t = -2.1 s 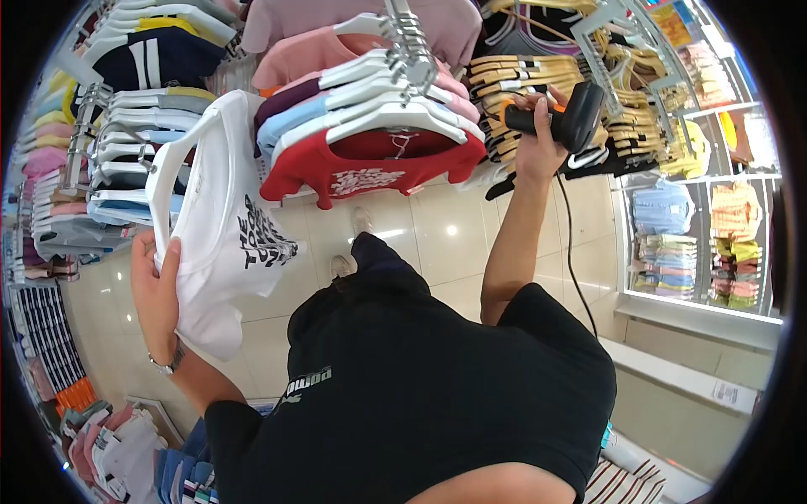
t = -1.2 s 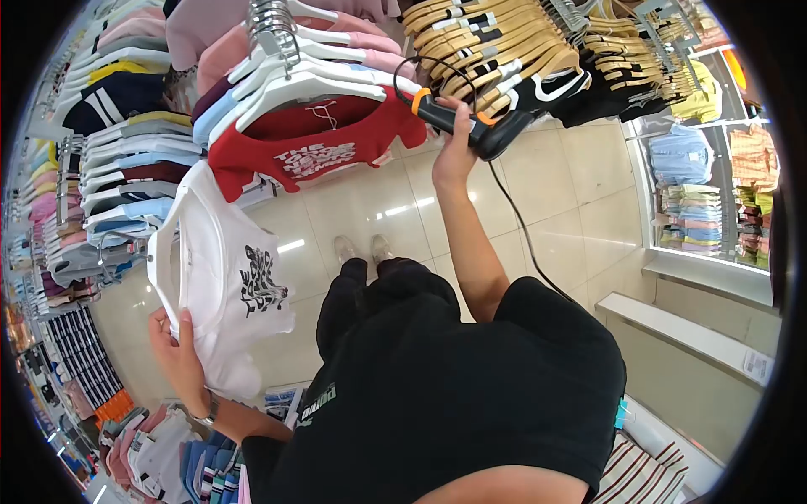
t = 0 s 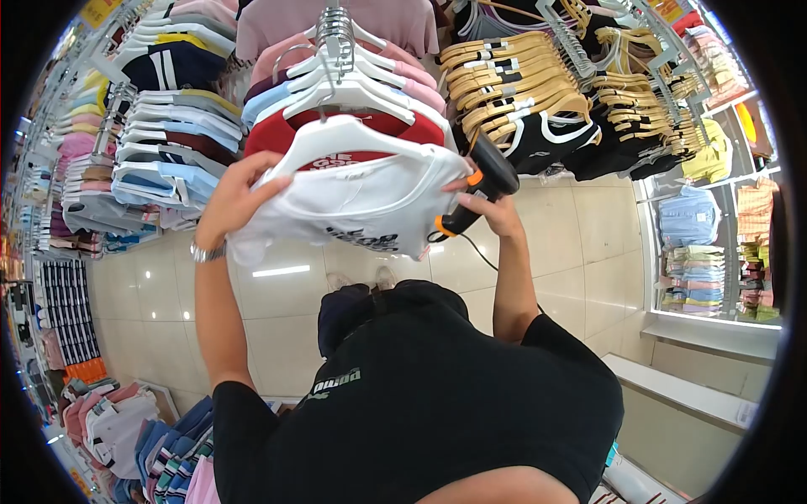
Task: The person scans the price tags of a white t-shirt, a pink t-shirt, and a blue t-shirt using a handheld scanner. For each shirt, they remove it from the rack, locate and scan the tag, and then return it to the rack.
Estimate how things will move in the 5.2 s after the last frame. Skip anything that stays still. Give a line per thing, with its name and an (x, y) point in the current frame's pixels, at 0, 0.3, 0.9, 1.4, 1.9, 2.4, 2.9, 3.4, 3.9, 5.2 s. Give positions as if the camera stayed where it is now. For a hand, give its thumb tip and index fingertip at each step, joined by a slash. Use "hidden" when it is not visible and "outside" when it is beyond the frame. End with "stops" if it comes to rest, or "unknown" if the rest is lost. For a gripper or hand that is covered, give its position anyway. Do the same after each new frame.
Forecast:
white printed t-shirt on hanger: (351, 195) (356, 169) (354, 178) (349, 198) (357, 215) (356, 261) (359, 274) (367, 254) (370, 261) (359, 243)
black and orange barcode scanner: (482, 180) (492, 160) (485, 169) (467, 192) (475, 235) (474, 292) (466, 302) (484, 290) (479, 280) (509, 266)
left hand: (288, 182)/(289, 170) (311, 143)/(313, 136) (257, 181)/(273, 167) (319, 246)/(317, 223) (326, 268)/(341, 250) (326, 293)/(339, 277) (330, 312)/(335, 296) (298, 307)/(302, 285) (293, 276)/(307, 263) (247, 261)/(257, 251)
right hand: (461, 200)/(458, 173) (470, 176)/(470, 150) (472, 178)/(459, 169) (456, 204)/(440, 197) (471, 248)/(446, 250) (476, 306)/(439, 292) (452, 312)/(425, 292) (465, 302)/(452, 277) (463, 295)/(457, 262) (507, 269)/(481, 238)

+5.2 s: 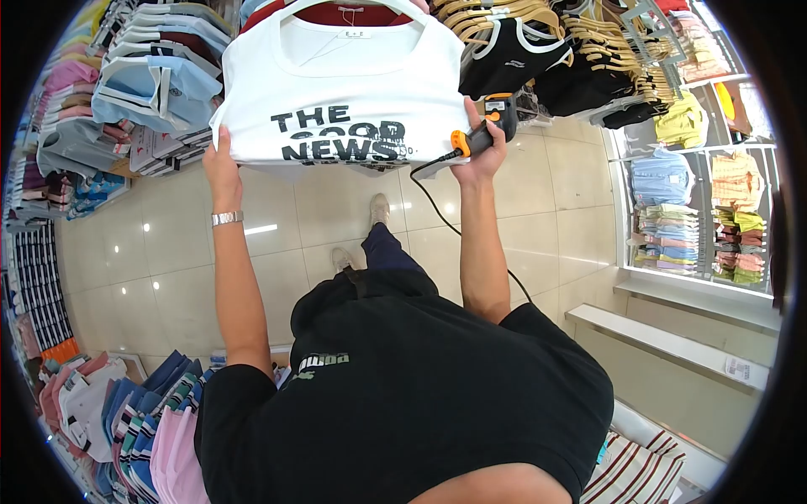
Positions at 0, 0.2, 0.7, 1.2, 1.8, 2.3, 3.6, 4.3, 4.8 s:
white printed t-shirt on hanger: (343, 94) (344, 103) (348, 111) (336, 127) (336, 131) (337, 126) (331, 126) (327, 130) (325, 127)
black and orange barcode scanner: (492, 123) (476, 121) (445, 142) (432, 160) (440, 157) (468, 135) (448, 172) (433, 176) (435, 172)
left hand: (223, 127)/(234, 126) (242, 124)/(251, 122) (297, 170)/(302, 164) (293, 188)/(301, 179) (270, 184)/(280, 187) (242, 180)/(249, 180) (281, 206)/(288, 202) (274, 208)/(281, 203) (266, 205)/(269, 201)
right hand: (491, 124)/(463, 99) (475, 124)/(444, 102) (435, 158)/(412, 155) (422, 180)/(405, 175) (424, 170)/(421, 166) (458, 146)/(452, 152) (441, 181)/(416, 168) (414, 188)/(403, 181) (407, 195)/(414, 184)

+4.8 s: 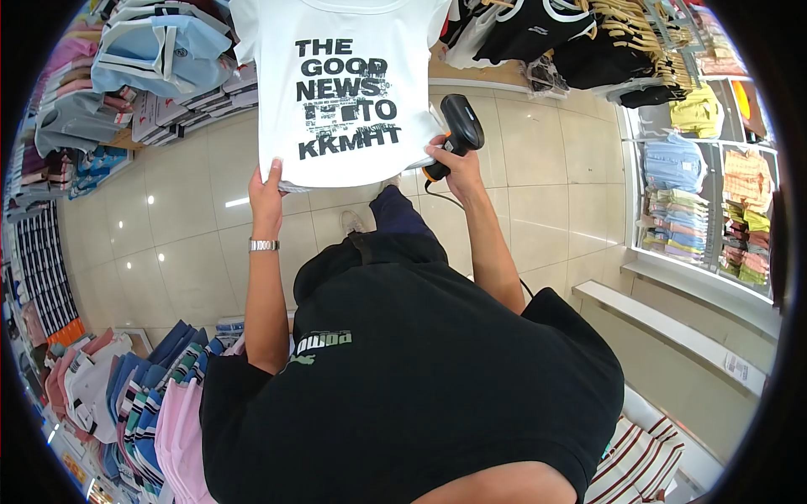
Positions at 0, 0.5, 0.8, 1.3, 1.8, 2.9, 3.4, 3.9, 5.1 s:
white printed t-shirt on hanger: (343, 78) (342, 76) (344, 77) (347, 76) (347, 77) (348, 77) (348, 76) (356, 76) (358, 196)
black and orange barcode scanner: (459, 129) (479, 126) (499, 124) (469, 131) (468, 129) (468, 131) (469, 131) (437, 127) (376, 206)
left hand: (277, 160)/(280, 156) (256, 157)/(263, 159) (237, 154)/(241, 155) (263, 159)/(271, 156) (258, 158)/(273, 156) (261, 157)/(274, 155) (262, 158)/(271, 153) (319, 162)/(314, 140) (317, 184)/(326, 187)
right hand: (429, 151)/(436, 140) (448, 145)/(456, 137) (466, 140)/(476, 132) (438, 151)/(448, 143) (438, 150)/(445, 143) (439, 150)/(445, 144) (441, 150)/(447, 144) (417, 149)/(420, 146) (396, 238)/(397, 226)

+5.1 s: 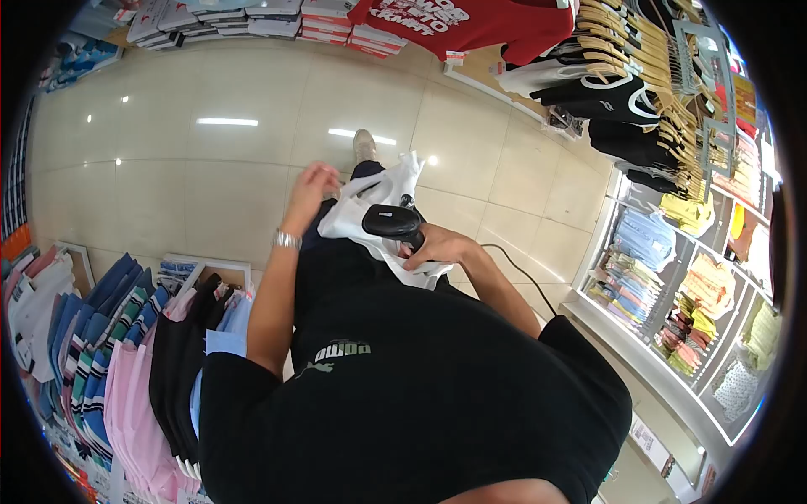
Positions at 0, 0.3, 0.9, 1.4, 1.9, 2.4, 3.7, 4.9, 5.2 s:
white printed t-shirt on hanger: (378, 208) (380, 203) (373, 151) (412, 76) (526, 98) (567, 25) (463, 8) (471, 50) (475, 66)
black and orange barcode scanner: (395, 226) (401, 224) (460, 162) (487, 108) (588, 68) (658, 36) (588, 65) (555, 140) (556, 159)
left hand: (334, 175)/(341, 178) (345, 198)/(349, 206) (379, 168)/(371, 148) (446, 170)/(426, 140) (504, 5)/outside outside (347, 23)/(340, 9) (389, 114)/(387, 100) (381, 120)/(380, 103)
right hand: (409, 269)/(409, 253) (411, 270)/(413, 255) (431, 193)/(439, 196) (430, 148)/(448, 123) (540, 113)/(563, 97) (630, 53)/(636, 56) (557, 66)/(561, 56) (539, 138)/(537, 129) (542, 167)/(543, 150)

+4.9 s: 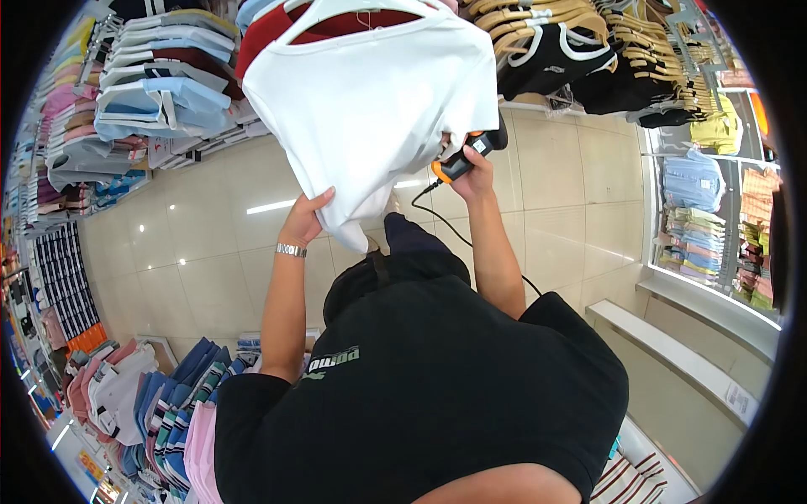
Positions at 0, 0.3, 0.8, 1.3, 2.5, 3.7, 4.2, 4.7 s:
white printed t-shirt on hanger: (368, 107) (372, 121) (366, 140) (366, 142) (356, 164) (356, 129) (360, 82) (359, 68)
black and orange barcode scanner: (483, 141) (490, 159) (474, 185) (491, 171) (467, 198) (450, 165) (435, 138) (398, 147)
left hand: (331, 189)/(336, 174) (324, 198)/(328, 181) (322, 217)/(318, 203) (287, 199)/(294, 201) (288, 234)/(288, 212) (296, 211)/(306, 196) (334, 150)/(338, 145) (335, 120)/(341, 131)
right hand: (464, 148)/(462, 139) (479, 173)/(474, 156) (445, 214)/(446, 178) (467, 191)/(468, 163) (446, 222)/(439, 208) (434, 197)/(433, 179) (437, 170)/(435, 156) (405, 179)/(410, 172)

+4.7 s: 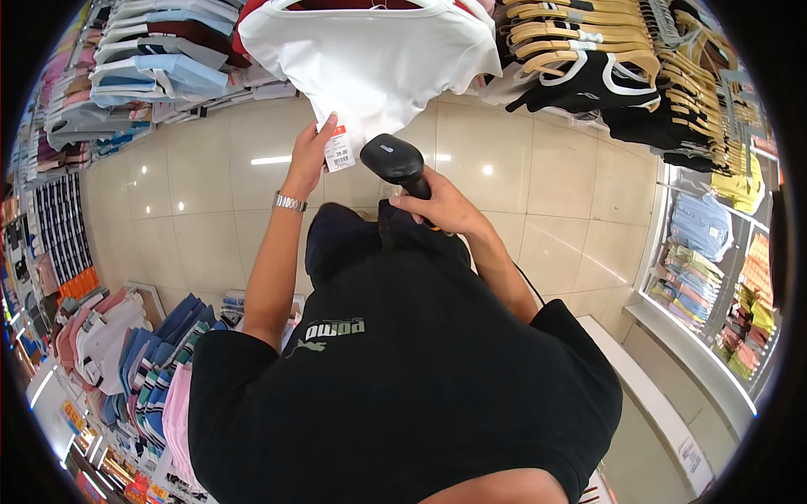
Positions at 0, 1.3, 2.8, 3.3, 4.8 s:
white printed t-shirt on hanger: (368, 60) (367, 55) (384, 34) (384, 80) (522, 122)
black and orange barcode scanner: (395, 164) (382, 167) (446, 121) (470, 138) (580, 120)
left hand: (333, 117)/(340, 127) (356, 118)/(351, 114) outside (323, 128)/(316, 101) outside
right hand: (396, 202)/(404, 192) (383, 200)/(397, 183) (423, 154)/(433, 148) (434, 168)/(439, 167) (541, 141)/(556, 120)

